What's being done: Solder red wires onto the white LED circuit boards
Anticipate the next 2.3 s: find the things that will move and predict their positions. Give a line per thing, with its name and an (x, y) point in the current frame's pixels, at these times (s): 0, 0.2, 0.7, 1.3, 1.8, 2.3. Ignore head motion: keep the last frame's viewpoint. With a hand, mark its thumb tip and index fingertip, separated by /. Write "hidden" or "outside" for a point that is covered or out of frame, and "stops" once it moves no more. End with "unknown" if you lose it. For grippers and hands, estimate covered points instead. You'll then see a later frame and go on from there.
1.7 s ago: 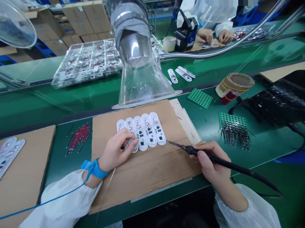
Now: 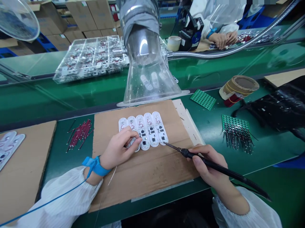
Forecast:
black soldering iron: (207, 162) (207, 163) (207, 162) (206, 163) (201, 163) (202, 163)

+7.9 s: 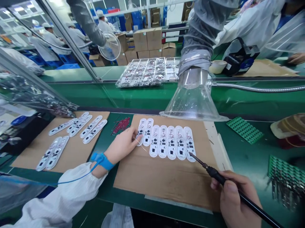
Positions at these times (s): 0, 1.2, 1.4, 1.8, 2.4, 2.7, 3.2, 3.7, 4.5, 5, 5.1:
black soldering iron: (228, 185) (222, 188) (225, 193) (219, 192) (218, 192) (216, 191) (214, 191) (216, 190) (205, 188) (205, 187) (202, 186)
thin silver solder wire: (142, 146) (137, 140) stops
left hand: (140, 135)/(136, 136) (144, 138)/(143, 139) (144, 138)/(143, 139) (144, 138)/(144, 140) (145, 139)/(144, 140) (145, 139)/(144, 140) (145, 139)/(144, 141) (144, 138)/(143, 140) stops
right hand: (225, 179)/(220, 175) (204, 177)/(206, 171) (208, 179)/(206, 177) (201, 179)/(201, 176) (201, 181)/(201, 177) (200, 180)/(199, 176) (198, 179)/(197, 174) (202, 181)/(201, 175) (191, 178)/(190, 174) (190, 177)/(189, 173) (189, 177)/(188, 172)

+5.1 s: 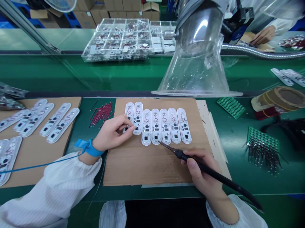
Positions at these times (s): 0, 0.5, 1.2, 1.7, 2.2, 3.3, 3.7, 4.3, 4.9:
black soldering iron: (199, 165) (197, 165) (201, 167) (191, 165) (190, 164) (185, 163) (183, 164) (201, 139) (173, 137)
thin silver solder wire: (125, 130) (125, 129) (104, 153) (102, 155) (101, 155) (101, 156) (101, 156) (101, 155) (99, 150)
white oval LED circuit board: (138, 118) (138, 118) (138, 118) (138, 118) (138, 118) (138, 118) (138, 118) (138, 125) (137, 124)
left hand: (132, 126)/(131, 129) (132, 127)/(131, 130) (127, 127)/(125, 130) (128, 129)/(126, 132) (127, 129)/(125, 132) (128, 131)/(126, 134) (128, 130)/(126, 133) (128, 125)/(131, 127) (123, 119)/(121, 123)
right hand: (186, 159)/(185, 154) (182, 160)/(181, 155) (186, 160)/(184, 154) (179, 158)/(177, 154) (179, 157)/(178, 154) (174, 160)/(174, 153) (173, 161)/(172, 153) (190, 132)/(186, 131) (159, 131)/(160, 129)

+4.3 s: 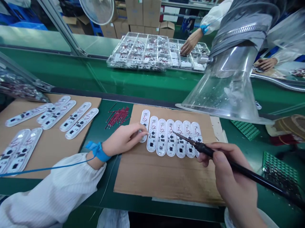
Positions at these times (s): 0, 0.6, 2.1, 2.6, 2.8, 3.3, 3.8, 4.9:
black soldering iron: (223, 160) (189, 153) (188, 151) (186, 145) (181, 146) stops
thin silver solder wire: (116, 160) (114, 155) (111, 152) (108, 149) (109, 150) (110, 152) (110, 151) (106, 144)
white oval LED circuit board: (144, 125) (144, 126) (144, 125) (143, 132) stops
left hand: (143, 133)/(145, 135) (139, 126)/(137, 129) (137, 124)/(137, 127) (131, 122)/(128, 126) (133, 125)/(130, 129) (136, 127)/(132, 132) (133, 125)/(129, 129) (120, 110)/(119, 110)
right hand: (211, 151)/(205, 149) (175, 144)/(175, 142) (176, 143)/(175, 141) (173, 137)/(172, 136) (167, 139)/(167, 138) (165, 139)/(165, 139) (169, 140)/(168, 140) (165, 138)/(164, 138)

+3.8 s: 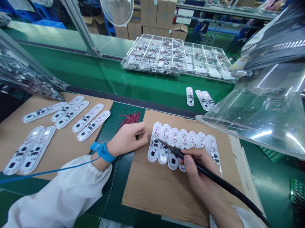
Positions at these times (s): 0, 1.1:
thin silver solder wire: (120, 160) (115, 150)
left hand: (144, 133)/(140, 138) (132, 116)/(131, 115)

